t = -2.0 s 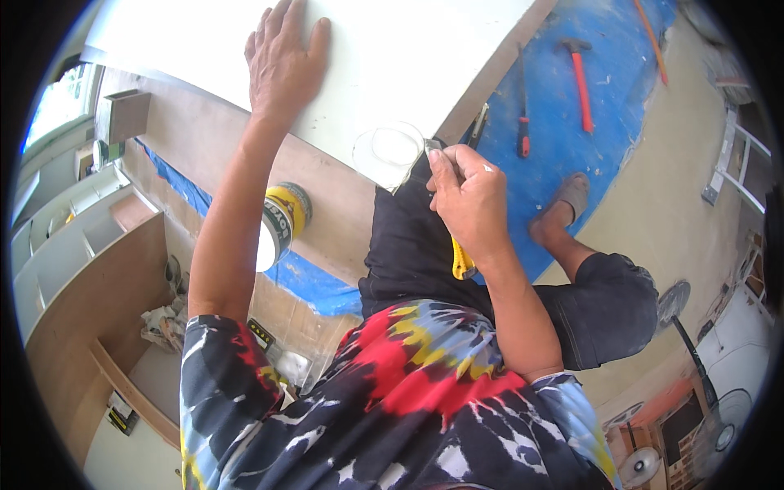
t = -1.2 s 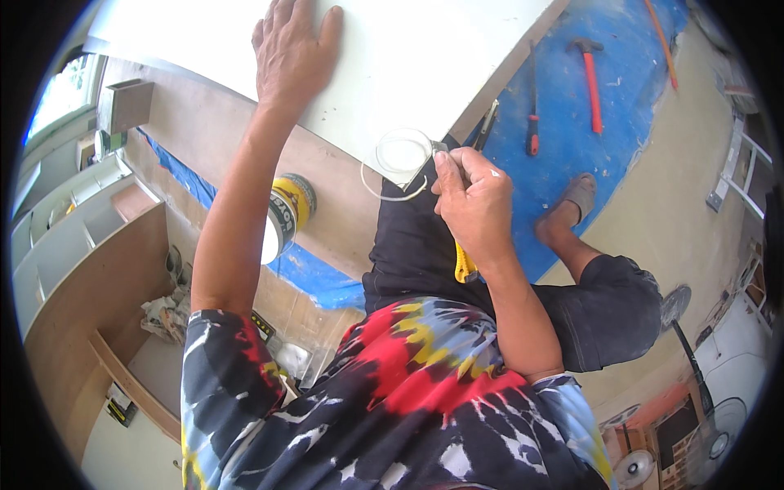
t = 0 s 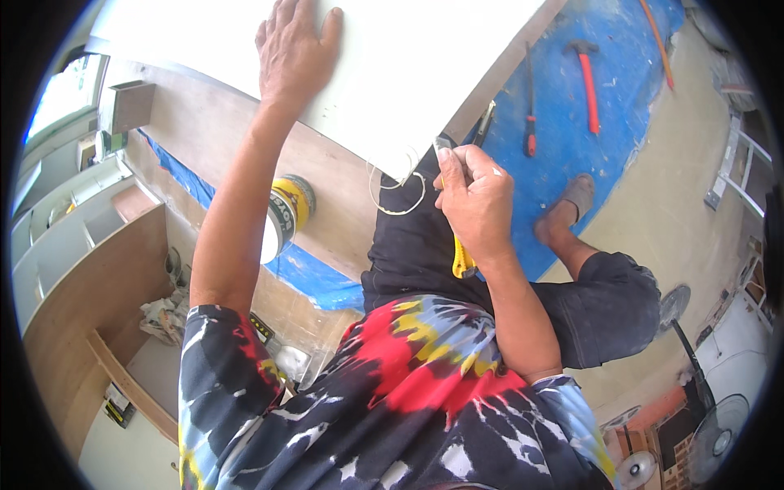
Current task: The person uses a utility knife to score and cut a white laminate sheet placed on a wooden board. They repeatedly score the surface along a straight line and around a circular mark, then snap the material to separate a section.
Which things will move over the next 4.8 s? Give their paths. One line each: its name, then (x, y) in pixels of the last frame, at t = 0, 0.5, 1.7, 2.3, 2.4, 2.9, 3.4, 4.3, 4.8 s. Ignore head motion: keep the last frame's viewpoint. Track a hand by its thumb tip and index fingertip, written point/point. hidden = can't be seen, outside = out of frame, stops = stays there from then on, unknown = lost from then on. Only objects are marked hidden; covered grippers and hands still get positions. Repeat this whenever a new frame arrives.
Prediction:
yellow utility knife: (457, 225) (435, 228) (435, 243) (435, 241) (427, 237) (541, 185) (537, 106) hidden hidden
curled white laminate strip: (396, 183) (395, 188) (389, 188) (385, 190) (379, 190) (314, 152) stops
right hand: (434, 156)/(439, 173) (419, 162)/(425, 176) (412, 178)/(417, 193) (408, 182)/(420, 198) (400, 183)/(413, 200) (552, 108)/(548, 115) (542, 48)/(540, 46) (523, 16)/(524, 15) outside

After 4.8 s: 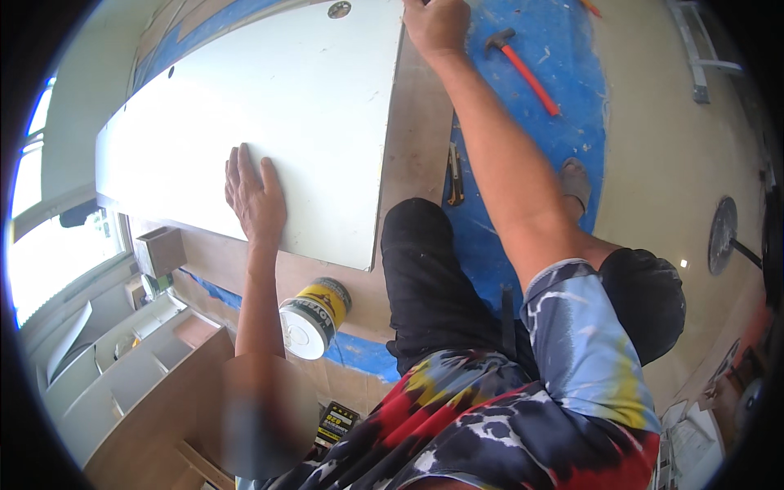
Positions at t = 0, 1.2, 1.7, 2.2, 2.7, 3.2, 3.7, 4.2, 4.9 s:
yellow utility knife: hidden (416, 225) (422, 227) (428, 233) (434, 240) hidden hidden hidden hidden
right hand: (402, 1)/(408, 5) (370, 212)/(367, 204) (370, 210)/(366, 205) (401, 4)/(405, 8) (381, 234)/(375, 233) (385, 138)/(384, 131) (396, 40)/(403, 40) (403, 243)/(393, 238) (402, 6)/(411, 8)

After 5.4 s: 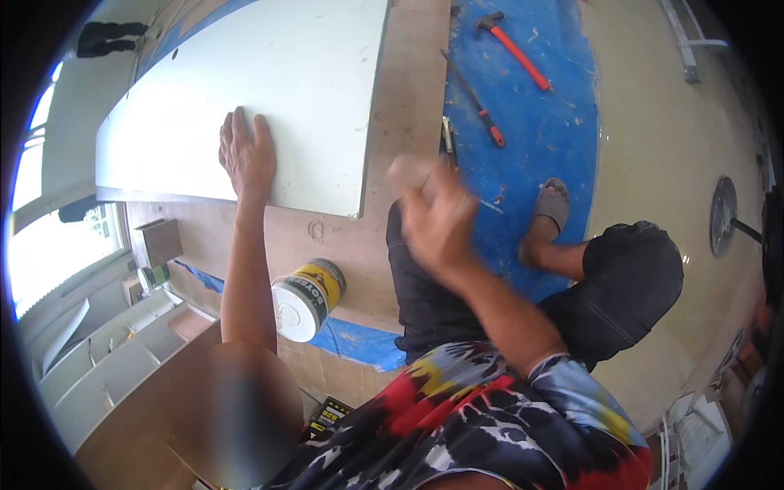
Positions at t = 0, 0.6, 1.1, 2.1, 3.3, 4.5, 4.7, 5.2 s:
metal file with red and black handle: (477, 103) (477, 103) (477, 103) (484, 110) (427, 202) (404, 167) (420, 187) (399, 118)
left hand: (257, 119)/(234, 112) (252, 124)/(230, 114) (256, 119)/(233, 111) (261, 118)/(235, 111) (257, 137)/(234, 148) (261, 140)/(240, 147) (259, 136)/(237, 142) (267, 130)/(235, 144)
right hand: (397, 185)/(396, 176) outside (368, 112)/(368, 106) (481, 123)/(486, 125) (436, 205)/(455, 200) (431, 194)/(449, 187) (434, 197)/(452, 192) (419, 149)/(437, 145)

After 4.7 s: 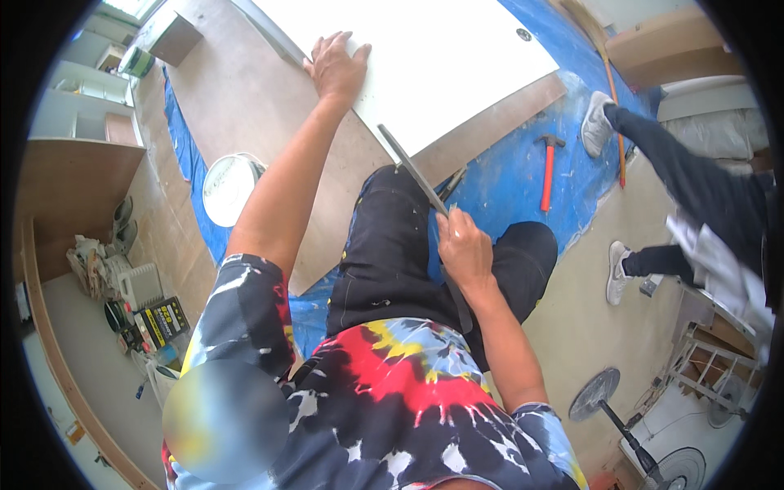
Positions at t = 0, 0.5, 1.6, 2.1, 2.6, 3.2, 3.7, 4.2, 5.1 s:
metal file with red and black handle: (426, 190) (457, 138) (435, 165) (500, 113) (566, 140) (500, 198) (478, 101) (487, 115) (493, 150)
left hand: (368, 47)/(348, 32) (380, 51)/(346, 32) (376, 52)/(348, 32) (374, 52)/(348, 33) (451, 112)/(441, 73) (427, 152)/(449, 119) (365, 137)/(359, 123) (395, 67)/(383, 50) (397, 73)/(380, 52)
right hand: (437, 204)/(450, 212) (456, 167)/(466, 176) (448, 194)/(461, 203) (487, 158)/(489, 169) (553, 155)/(534, 167) (498, 214)/(486, 226) (476, 140)/(481, 153) (487, 147)/(492, 160) (504, 158)/(508, 173)

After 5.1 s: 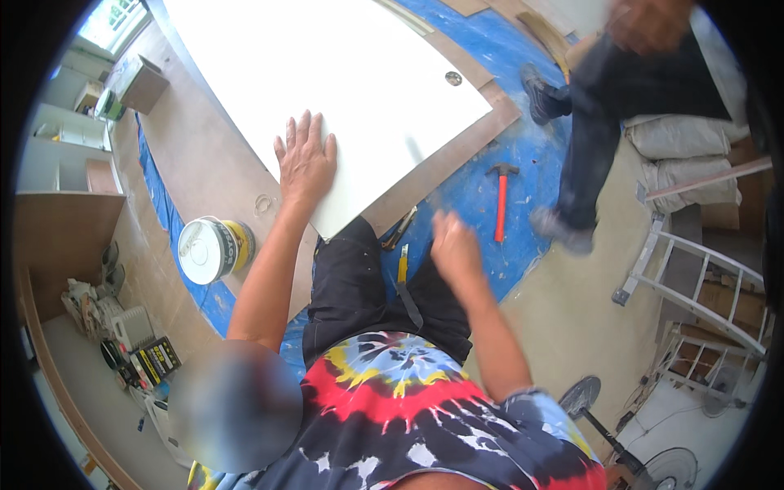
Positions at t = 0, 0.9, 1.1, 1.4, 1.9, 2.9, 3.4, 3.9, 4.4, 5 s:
metal file with red and black handle: (434, 196) (444, 173) (453, 152) (450, 129) (422, 198) (485, 245) (479, 199) (458, 169) (398, 233) (406, 187)
left hand: (330, 137)/(315, 115) (339, 146)/(312, 119) (337, 143)/(312, 116) (336, 143)/(310, 117) (335, 142)/(311, 117) (462, 123)/(481, 98) (363, 204)/(363, 164) (342, 221)/(347, 176) (346, 227)/(338, 190) (318, 264)/(311, 238)
right hand: (439, 208)/(447, 220) (455, 193)/(464, 205) (461, 176)/(468, 187) (455, 163)/(462, 176) (437, 211)/(449, 221) (483, 249)/(467, 264) (480, 212)/(480, 226) (477, 167)/(482, 180) (414, 248)/(427, 255) (399, 237)/(410, 247)

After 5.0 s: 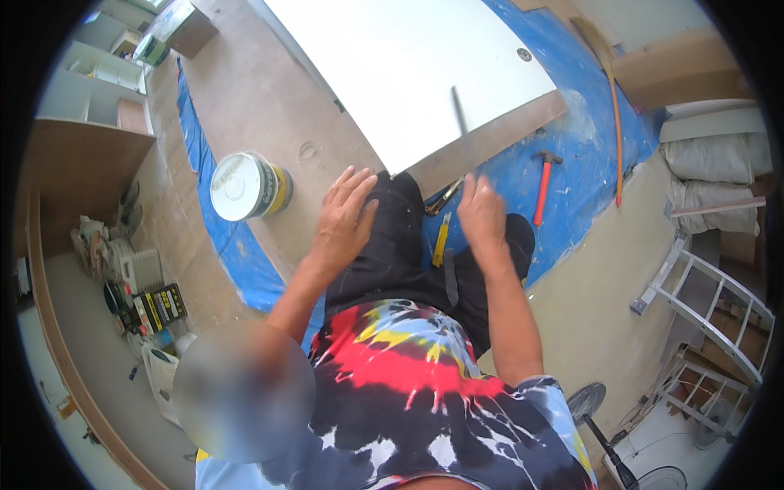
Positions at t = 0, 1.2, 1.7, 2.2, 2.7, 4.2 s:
yellow utility knife: (441, 240) (441, 240) (441, 240) (441, 240) (445, 235) (425, 190)
metal file with red and black handle: (467, 147) (430, 143) (415, 150) (490, 195) (478, 173) (478, 173)
left hand: (373, 205)/(372, 176) (367, 63)/(353, 48) (363, 47)/(344, 31) (359, 48)/(340, 31) (353, 42)/(335, 28) unknown
right hand: (457, 192)/(464, 206) (435, 196)/(443, 208) (431, 197)/(441, 208) (482, 205)/(479, 215) (439, 240)/(452, 235) (427, 172)/(428, 182)

